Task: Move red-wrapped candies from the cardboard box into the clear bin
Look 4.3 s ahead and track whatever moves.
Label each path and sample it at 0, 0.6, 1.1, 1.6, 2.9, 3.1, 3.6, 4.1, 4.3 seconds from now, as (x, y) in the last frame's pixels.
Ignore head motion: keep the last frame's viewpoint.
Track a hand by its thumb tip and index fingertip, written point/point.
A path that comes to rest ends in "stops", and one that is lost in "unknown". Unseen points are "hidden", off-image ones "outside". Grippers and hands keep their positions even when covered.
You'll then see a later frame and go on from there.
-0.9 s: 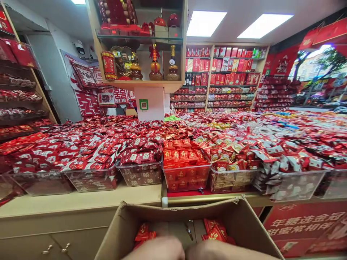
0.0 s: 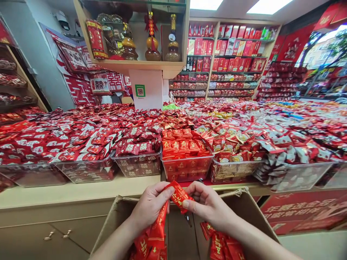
red-wrapped candy: (179, 196) (175, 193) (176, 197) (176, 145) hidden hidden hidden hidden hidden
red-wrapped candy: (158, 227) (161, 234) (155, 226) (153, 208) (160, 194) (173, 183) (163, 176) (159, 178) (159, 179)
left hand: (174, 187)/(179, 188) (176, 191)/(168, 168) (170, 186)/(171, 170) (165, 177)/(166, 178) (158, 170)/(160, 172) (163, 166)/(167, 165) (159, 166)/(161, 171) (155, 167)/(157, 173) (156, 167)/(158, 173)
right hand: (184, 202)/(187, 198) (187, 204)/(188, 200) (189, 209)/(176, 200) (177, 150)/(174, 147) (161, 186)/(163, 176) (168, 193)/(170, 181) (179, 172)/(180, 173) (161, 141)/(167, 134) (165, 141)/(166, 134)

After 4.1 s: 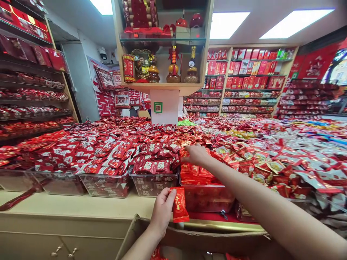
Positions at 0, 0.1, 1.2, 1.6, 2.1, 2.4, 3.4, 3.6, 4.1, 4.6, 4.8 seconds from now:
red-wrapped candy: (179, 204) (179, 205) (192, 209) (197, 206) (199, 212) (201, 206) (216, 169) hidden hidden hidden hidden
left hand: (176, 190)/(177, 198) (177, 191)/(179, 198) (185, 194)/(188, 196) (200, 209)/(195, 196) (198, 208)/(194, 195) (184, 196)/(193, 195) (196, 207)/(199, 212) (200, 212)/(201, 216) (205, 224)/(207, 225) (206, 223)/(206, 223) (197, 207)/(206, 215)
right hand: (181, 160)/(186, 152) (185, 160)/(185, 152) (197, 213)/(195, 206) (200, 215)/(200, 209) (203, 220)/(196, 210) (209, 215)/(204, 202) (226, 169)/(215, 167) (223, 178)/(214, 176) unknown

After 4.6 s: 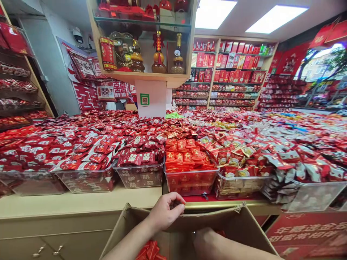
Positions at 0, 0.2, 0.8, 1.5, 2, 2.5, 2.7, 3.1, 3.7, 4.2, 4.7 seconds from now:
red-wrapped candy: hidden (186, 229) (190, 201) (187, 200) (187, 201) (184, 203) (187, 201) (199, 175) (206, 152) hidden hidden
left hand: (187, 205)/(187, 206) (178, 193)/(187, 198) (190, 203)/(188, 186) (182, 195)/(179, 185) (183, 196)/(180, 186) (173, 185)/(178, 186) (170, 183)/(178, 186) (181, 196)/(181, 195) (184, 200)/(182, 199) (185, 201)/(184, 200) (186, 204)/(186, 201)
right hand: outside (187, 229)/(187, 228) (191, 194)/(195, 197) (194, 206)/(193, 199) (193, 209)/(194, 201) (198, 209)/(186, 201) (197, 206)/(191, 197) (206, 183)/(200, 180) (209, 156)/(208, 160) (195, 243)/(196, 249) unknown

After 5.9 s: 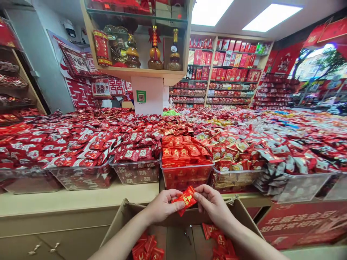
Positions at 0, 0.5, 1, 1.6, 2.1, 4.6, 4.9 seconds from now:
red-wrapped candy: (185, 200) (186, 197) (178, 152) (175, 155) hidden hidden hidden
red-wrapped candy: hidden hidden hidden hidden hidden outside (182, 213)
left hand: (186, 202)/(189, 200) (179, 191)/(186, 190) (176, 189)/(180, 195) (179, 193)/(181, 196) (180, 195)/(180, 196) outside/(183, 252) (189, 230)/(193, 217)
right hand: (195, 193)/(194, 195) (193, 208)/(183, 197) (179, 154)/(177, 150) (176, 158)/(178, 158) (176, 146)/(178, 146) outside (187, 213)/(187, 212)

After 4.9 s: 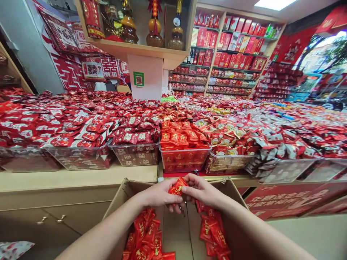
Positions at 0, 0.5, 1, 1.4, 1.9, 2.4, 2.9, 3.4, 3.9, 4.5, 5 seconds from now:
red-wrapped candy: (178, 188) (180, 180) (179, 182) (180, 177) (178, 119) hidden hidden hidden hidden hidden hidden
red-wrapped candy: hidden hidden hidden hidden hidden hidden hidden (180, 222) (182, 186) (182, 182) (181, 181)
left hand: (185, 201)/(188, 192) (177, 173)/(178, 169) (178, 175)/(176, 167) (171, 166)/(172, 166) (173, 175)/(173, 174) (174, 178)/(175, 176) (179, 182)/(179, 180) (179, 179)/(181, 179) (182, 177)/(184, 171) (182, 182)/(182, 173) (185, 184)/(179, 165)
right hand: (183, 188)/(183, 187) (188, 172)/(190, 180) (182, 187)/(183, 180) (189, 188)/(181, 180) (178, 122)/(178, 119) (179, 128)/(178, 125) unknown

